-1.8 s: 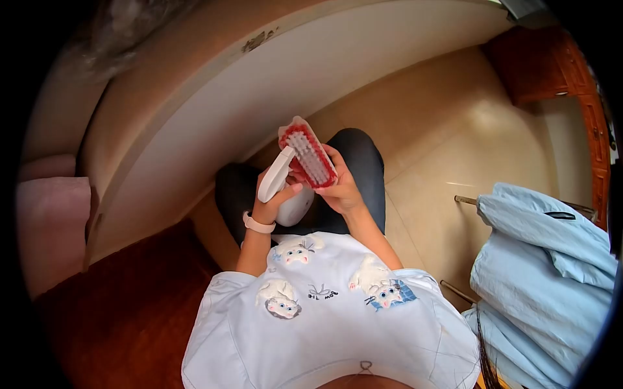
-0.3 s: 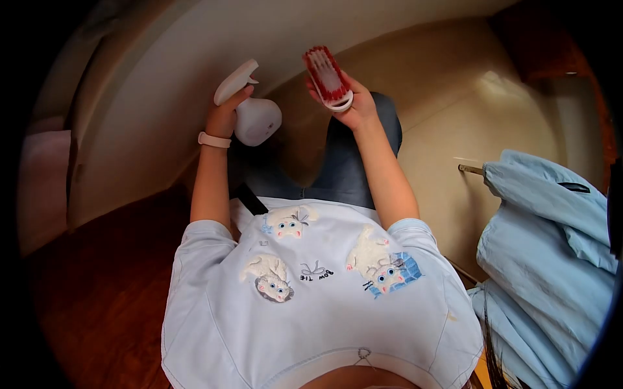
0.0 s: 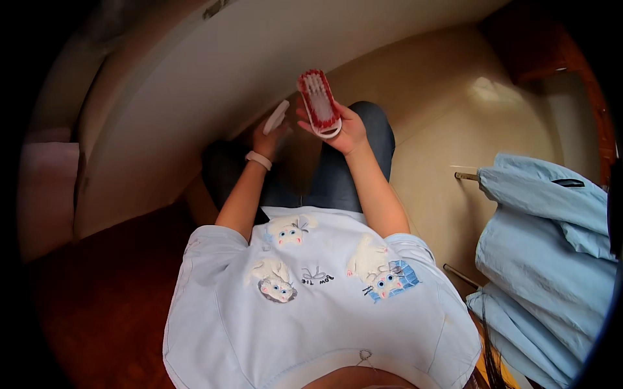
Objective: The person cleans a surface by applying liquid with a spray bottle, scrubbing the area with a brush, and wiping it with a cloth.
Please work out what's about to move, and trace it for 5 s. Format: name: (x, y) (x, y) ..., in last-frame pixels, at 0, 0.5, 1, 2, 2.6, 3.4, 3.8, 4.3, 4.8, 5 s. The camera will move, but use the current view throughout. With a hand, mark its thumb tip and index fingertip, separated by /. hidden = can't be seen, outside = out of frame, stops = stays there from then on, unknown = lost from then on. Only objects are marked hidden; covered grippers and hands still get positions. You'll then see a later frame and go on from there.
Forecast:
red and white scrub brush: (318, 102) (309, 99) (272, 14) (242, 22) (212, 36) (218, 31) (262, 10) (240, 23) (218, 36) (268, 7)
white spray bottle: (278, 131) (306, 162) stops
left hand: (290, 131)/(285, 122) (299, 172)/(296, 163) (104, 29)/(100, 24) (146, 45)/(137, 52) (142, 53)/(132, 61) (148, 52)/(141, 52) (151, 49)/(141, 52) (148, 51)/(133, 62) (149, 43)/(139, 54) (152, 47)/(140, 58)
right hand: (335, 110)/(311, 102) (321, 95)/(308, 88) (248, 49)/(266, 1) (232, 47)/(231, 13) (212, 59)/(200, 27) (220, 45)/(219, 9) (240, 35)/outside (231, 48)/(231, 10) (221, 52)/(220, 14) (246, 32)/outside

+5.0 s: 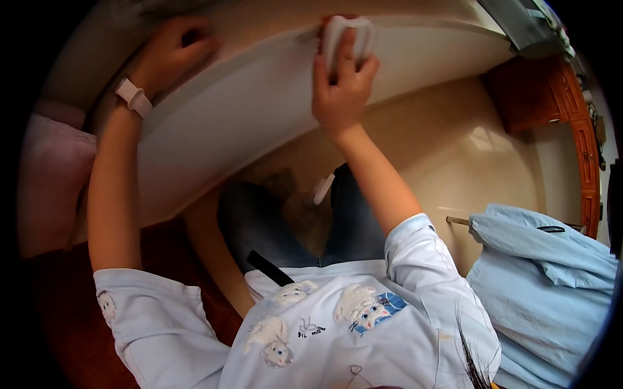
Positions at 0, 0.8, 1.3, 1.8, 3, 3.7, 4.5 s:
red and white scrub brush: (346, 47) (305, 57) (317, 49) (281, 69) (355, 160) (338, 161) (336, 157)
white spray bottle: (317, 194) (317, 194) (317, 194) (317, 194) (316, 170) (305, 169) (306, 170)
left hand: (214, 44)/(196, 50) (201, 42)/(184, 44) (208, 35)/(189, 39) (207, 38)/(196, 39) (327, 175)/(330, 152) (318, 164)/(322, 152) (317, 163)/(321, 155)
right hand: (315, 63)/(340, 31) (286, 74)/(301, 42) (286, 70)/(305, 38) (268, 93)/(275, 56) (362, 147)/(348, 148) (341, 144)/(328, 148) (340, 141)/(325, 144)

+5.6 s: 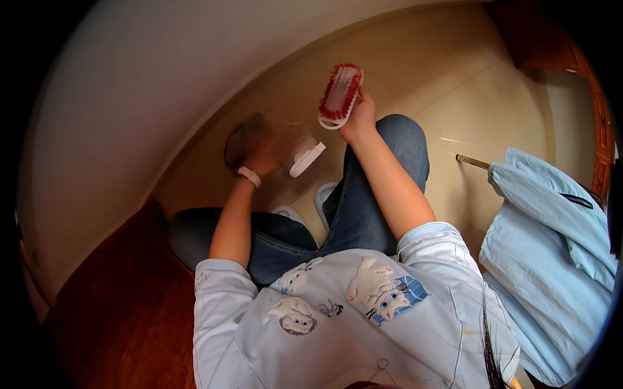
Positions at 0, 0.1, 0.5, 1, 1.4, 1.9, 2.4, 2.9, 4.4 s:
red and white scrub brush: (341, 96) (341, 97) (356, 111) (346, 105) outside hidden hidden hidden hidden
gray cloth: (244, 141) (248, 136) (290, 120) (280, 128) (273, 145) stops
left hand: (281, 152)/(280, 129) (263, 142)/(249, 123) (293, 127)/(283, 112) (271, 147)/(267, 143) unknown
right hand: (358, 86)/(339, 76) (361, 87)/(342, 77) (376, 104)/(353, 93) (369, 93)/(341, 85) unknown

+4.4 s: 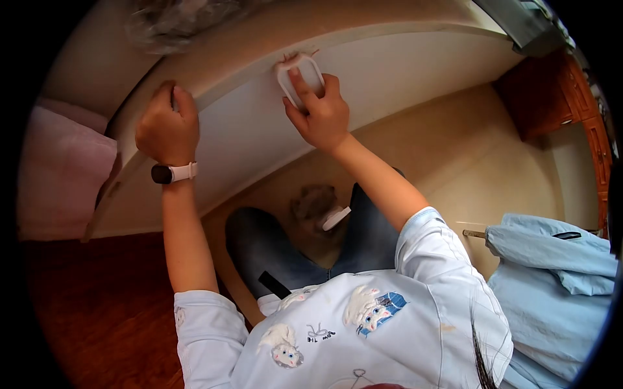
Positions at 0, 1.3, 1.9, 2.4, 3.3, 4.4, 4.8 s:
red and white scrub brush: (300, 82) (334, 66) (332, 60) (285, 84) (342, 74) (290, 87) (287, 80)
left hand: (177, 86)/(173, 79) (173, 93)/(175, 80) (170, 98)/(173, 81) (173, 100)/(175, 82) (177, 98)/(175, 84) stops
right hand: (287, 101)/(292, 67) (307, 87)/(326, 51) (309, 77)/(327, 44) (275, 109)/(273, 75) (333, 72)/(378, 49) (282, 71)/(325, 50) (272, 83)/(313, 47)

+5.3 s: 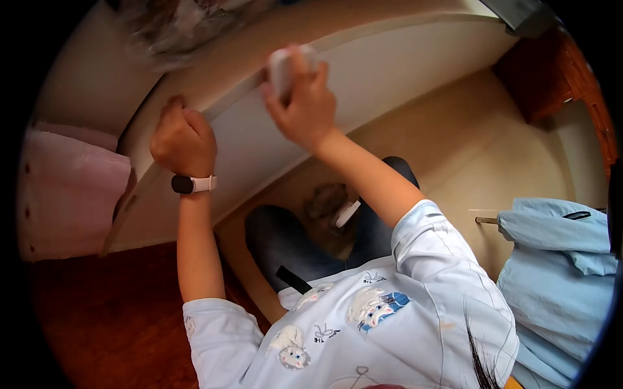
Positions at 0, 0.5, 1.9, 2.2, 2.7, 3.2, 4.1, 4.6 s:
red and white scrub brush: (290, 75) (338, 51) (384, 169) (397, 146) (421, 101) (439, 62) (494, 65) (476, 59)
gray cloth: (326, 201) (326, 201) (326, 201) (332, 194) (323, 190) (348, 86) (221, 218) (286, 213)
left hand: (183, 108)/(182, 94) (185, 110)/(183, 95) (317, 180)/(325, 162) (333, 209)/(344, 190) (325, 194)/(326, 175) (350, 97)/(362, 92) (201, 206)/(189, 201) (303, 201)/(302, 198)
right hand: (267, 89)/(292, 47) (282, 73)/(311, 29) (383, 158)/(393, 157) (401, 133)/(409, 136) (441, 98)/(445, 96) (465, 68)/(459, 51) (513, 73)/(507, 60) (490, 65)/(484, 57)

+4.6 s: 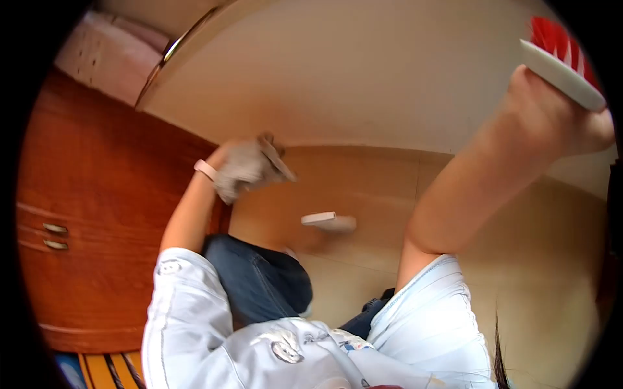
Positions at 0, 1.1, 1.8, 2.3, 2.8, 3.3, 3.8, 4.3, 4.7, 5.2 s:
red and white scrub brush: (563, 66) hidden (558, 85) (550, 80) (572, 72) (590, 99) (589, 112) (554, 69) (493, 34) (517, 35)
gray cloth: (251, 167) (322, 101) (322, 84) (268, 69) (341, 28) (272, 112) (274, 81) (388, 123) (365, 205) (364, 206)
left hand: (265, 166)/(272, 165) (262, 37)/(247, 47) (299, 59)/(306, 34) (222, 29)/(201, 5) outside (257, 53)/(236, 29) (234, 18)/(227, 7) (400, 87)/(419, 82) (370, 194)/(384, 195) (325, 80)/(334, 59)

